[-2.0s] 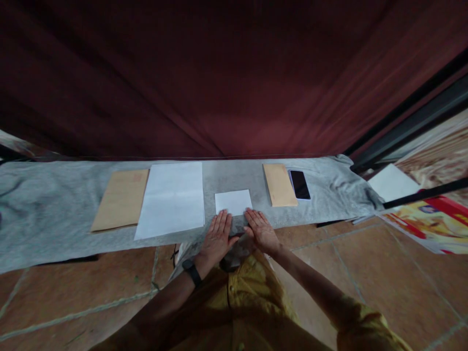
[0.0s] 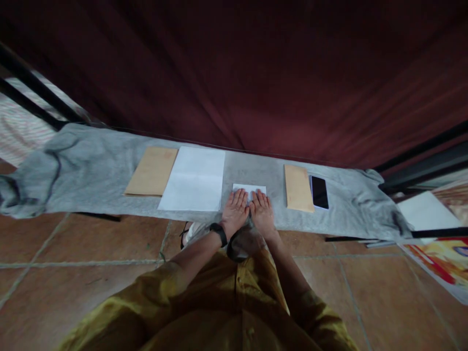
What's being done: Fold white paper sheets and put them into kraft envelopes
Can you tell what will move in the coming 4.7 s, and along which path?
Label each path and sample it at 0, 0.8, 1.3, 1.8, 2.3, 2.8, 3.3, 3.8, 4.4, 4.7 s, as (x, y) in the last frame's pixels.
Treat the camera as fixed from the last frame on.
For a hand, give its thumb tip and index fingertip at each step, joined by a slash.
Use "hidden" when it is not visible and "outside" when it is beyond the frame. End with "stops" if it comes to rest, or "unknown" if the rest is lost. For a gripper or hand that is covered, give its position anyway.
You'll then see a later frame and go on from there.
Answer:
folded white paper: (249, 194) (249, 195) (248, 192) (253, 194) (249, 205) (247, 203) (249, 205) stops
left hand: (248, 208)/(247, 195) (243, 224)/(240, 206) (243, 224)/(241, 205) (237, 197)/(243, 189) (233, 214)/(243, 206) (238, 217)/(245, 202) (238, 217)/(245, 203) (245, 217)/(251, 206) (241, 220)/(249, 209) (236, 220)/(249, 210)
right hand: (251, 204)/(252, 193) (265, 205)/(267, 196) (264, 197)/(261, 196) (270, 195)/(266, 193) (270, 211)/(261, 203) (246, 209)/(247, 197) (259, 212)/(264, 199) (254, 218)/(254, 204) (256, 222)/(258, 206) (261, 224)/(264, 208)

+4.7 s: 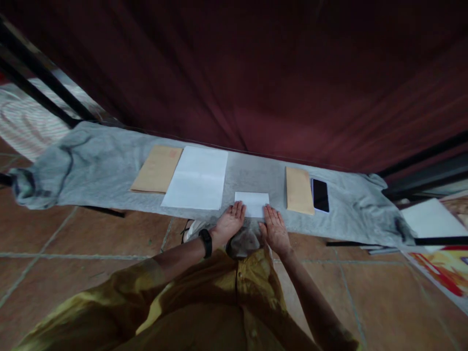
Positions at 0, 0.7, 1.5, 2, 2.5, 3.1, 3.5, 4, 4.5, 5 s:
folded white paper: (252, 204) (253, 192) (253, 197) (246, 190) (251, 202) stops
left hand: (235, 220)/(249, 211) (243, 199)/(239, 179) (244, 198)/(240, 194) (249, 198)/(245, 195) (250, 203)/(249, 199) (245, 196)/(242, 194) (244, 203)/(242, 199) (238, 198)/(237, 189) (244, 216)/(252, 209) (242, 218)/(251, 209)
right hand: (260, 224)/(263, 209) (271, 208)/(264, 200) (263, 205)/(258, 205) (249, 214)/(246, 203) unknown

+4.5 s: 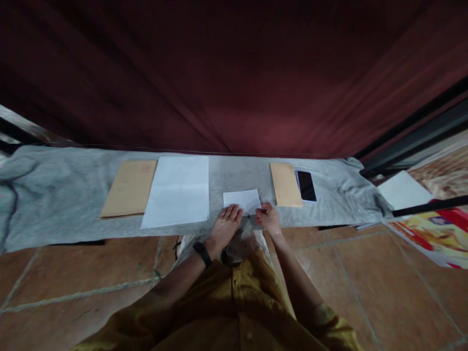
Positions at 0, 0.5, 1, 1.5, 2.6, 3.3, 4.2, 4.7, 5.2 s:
folded white paper: (242, 203) (242, 202) (242, 203) (242, 203) (240, 202) (240, 202) (240, 203) (234, 185) (236, 196)
left hand: (235, 222)/(243, 213) (234, 224)/(241, 212) (230, 232)/(231, 217) (241, 237)/(241, 217) (240, 236)/(241, 216) (241, 211)/(236, 197) (229, 217)/(236, 206) (228, 200)/(231, 201) (229, 203)/(226, 205)
right hand: (257, 210)/(257, 209) (242, 223)/(239, 209) (250, 229)/(250, 211) (250, 225)/(247, 211) (235, 206)/(233, 195) (245, 205)/(245, 193) (245, 205)/(246, 193) (268, 204)/(258, 198) (251, 206)/(249, 207)

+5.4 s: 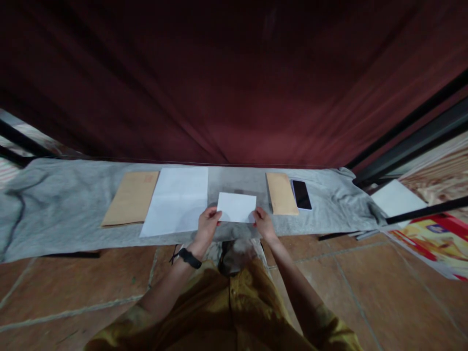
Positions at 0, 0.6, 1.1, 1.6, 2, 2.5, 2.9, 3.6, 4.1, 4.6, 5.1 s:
folded white paper: (237, 208) (236, 208) (234, 209) (232, 210) (232, 211) (233, 211) (234, 208) (228, 227) (234, 219) stops
left hand: (224, 211)/(220, 211) (224, 216)/(221, 212) (233, 225)/(234, 217) (241, 247)/(237, 224) (239, 248)/(236, 224) (237, 247)/(236, 224) (240, 243)/(237, 223) (228, 213)/(227, 215) (228, 216)/(226, 217) (137, 203)/(129, 198) (116, 216)/(102, 220)
right hand: (253, 212)/(250, 212) (232, 232)/(231, 218) (242, 233)/(241, 218) (244, 234)/(243, 218) (249, 235)/(250, 220) (253, 219)/(252, 213) (253, 213)/(252, 213) (247, 212)/(247, 211) (248, 212)/(246, 210) (251, 209)/(248, 206) (251, 210)/(249, 207)

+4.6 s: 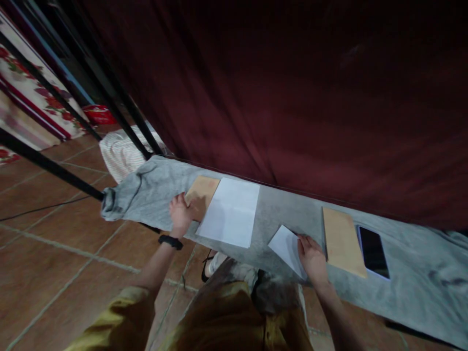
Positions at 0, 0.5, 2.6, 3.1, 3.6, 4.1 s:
folded white paper: (288, 250) (286, 249) (309, 256) stops
kraft envelope: (200, 198) (197, 197) (236, 230) (242, 234) (245, 237) (243, 233)
left hand: (203, 202)/(199, 197) (186, 208)/(178, 208) unknown
right hand: (299, 242)/(295, 236) (299, 244)/(297, 238) (261, 236)/(259, 234) (270, 241)/(264, 238) (278, 242)/(276, 235) (273, 243)/(269, 241)

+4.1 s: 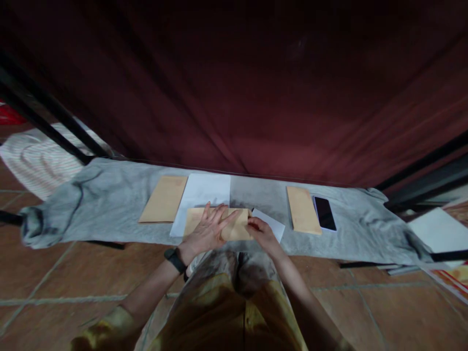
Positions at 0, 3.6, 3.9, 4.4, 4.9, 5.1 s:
left hand: (226, 238)/(237, 214) (222, 235)/(231, 209) (219, 231)/(226, 203) (215, 232)/(224, 205) stops

